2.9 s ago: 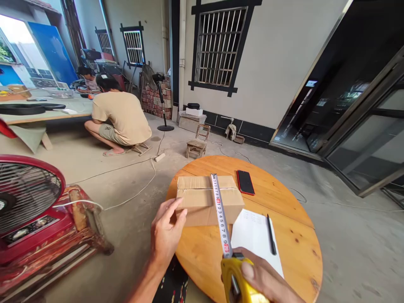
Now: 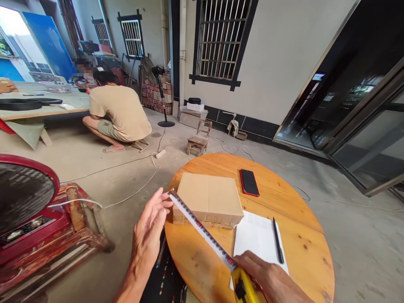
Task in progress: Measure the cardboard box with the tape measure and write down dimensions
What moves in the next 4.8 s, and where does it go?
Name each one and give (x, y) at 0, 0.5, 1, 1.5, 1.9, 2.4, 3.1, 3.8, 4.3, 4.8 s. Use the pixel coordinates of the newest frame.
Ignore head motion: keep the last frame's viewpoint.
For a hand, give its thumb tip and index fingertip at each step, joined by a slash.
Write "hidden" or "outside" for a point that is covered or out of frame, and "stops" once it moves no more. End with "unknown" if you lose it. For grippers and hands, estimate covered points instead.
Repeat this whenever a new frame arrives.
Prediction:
yellow tape measure: (245, 287) (231, 262) (225, 265) (205, 203) (204, 184) stops
black pen: (278, 241) (278, 241) (278, 241) (278, 241) (278, 241) (287, 243) (331, 246) (298, 237) stops
left hand: (165, 209)/(162, 192) (173, 222)/(171, 210) (154, 214)/(155, 207) (184, 217)/(187, 207) (191, 211)/(193, 203) (235, 239)/(247, 232) (263, 245)/(267, 249) (264, 247)/(270, 244) stops
right hand: outside/(226, 275) (234, 280)/(220, 249) (233, 284)/(216, 257) (208, 218)/(198, 194) (217, 195)/(214, 181) (290, 245)/(278, 243) (313, 243)/(305, 239) (282, 232)/(278, 235) stops

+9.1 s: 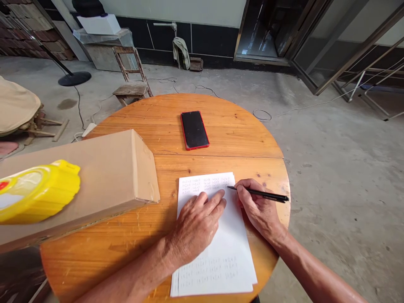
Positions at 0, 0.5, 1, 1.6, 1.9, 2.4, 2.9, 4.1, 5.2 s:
black pen: (259, 194) (263, 192) (261, 192) (270, 193) (270, 190) (232, 196) (232, 194) (219, 204) (219, 204)
left hand: (211, 213)/(225, 203) (211, 214)/(225, 203) (211, 214)/(225, 204) (211, 214)/(225, 203) (209, 212)/(224, 203) (215, 258)/(219, 233) unknown
right hand: (239, 187)/(236, 192) (243, 185)/(241, 191) (242, 185)/(239, 191) (248, 184)/(244, 188) (251, 179)/(248, 177) (230, 194)/(220, 184) (232, 192)/(219, 182) (231, 237)/(218, 222) (234, 230)/(220, 215)

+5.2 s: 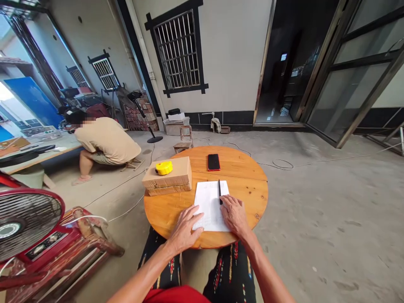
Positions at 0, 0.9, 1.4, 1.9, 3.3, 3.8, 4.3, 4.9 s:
yellow tape measure: (164, 167) (162, 165) (186, 157) (194, 177) hidden (201, 175) (192, 165) (198, 164)
brown cardboard box: (168, 176) (172, 177) (180, 176) (177, 190) (174, 189) (189, 186) (188, 186) (181, 189)
left hand: (199, 228)/(204, 214) (139, 179)/(136, 173) (146, 174)/(149, 170) (148, 201)/(145, 196) unknown
right hand: (224, 205)/(218, 198) (161, 175)/(162, 157) (179, 157)/(183, 157) (192, 175)/(190, 173) unknown

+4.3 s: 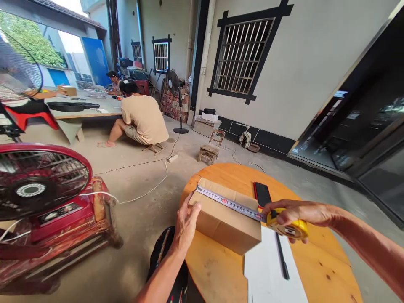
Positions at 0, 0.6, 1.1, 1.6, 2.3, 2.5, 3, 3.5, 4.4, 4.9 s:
yellow tape measure: (287, 224) (290, 224) outside outside (257, 302) (280, 257) (265, 221) (252, 287) (234, 278) (252, 291)
brown cardboard box: (226, 215) (216, 214) (212, 211) (223, 206) (222, 206) (217, 206) (210, 205) (216, 202) stops
left hand: (198, 201)/(196, 192) (198, 201)/(194, 192) (202, 215)/(192, 196) (203, 211)/(198, 195) (204, 210)/(197, 194) (202, 213)/(189, 195) (192, 206)/(186, 198) (197, 215)/(194, 200) (194, 211)/(196, 202) (191, 208)/(190, 195)
right hand: (279, 223)/(262, 220) (289, 227)/(269, 219) outside unknown

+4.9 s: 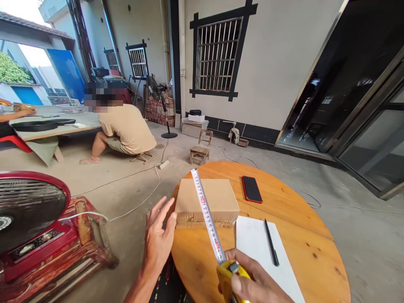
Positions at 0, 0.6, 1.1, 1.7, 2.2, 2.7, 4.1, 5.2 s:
yellow tape measure: (234, 282) (242, 284) (213, 194) (210, 189) stops
black pen: (271, 242) (271, 242) (271, 242) (271, 242) (276, 248) (288, 287) (285, 267) (349, 246)
left hand: (174, 212)/(174, 200) (191, 226)/(190, 219) (184, 226)/(179, 209) (187, 206)/(183, 196) (226, 264)/(227, 245) (250, 298)/(262, 287) (251, 281)/(261, 269) (256, 284)/(260, 265)
right hand: (235, 276)/(219, 266) outside/(231, 256) (213, 207)/(207, 184) (268, 219)/(262, 220) (281, 246)/(274, 249) (297, 296)/(280, 280) (294, 273)/(280, 265) (334, 238)/(315, 244)

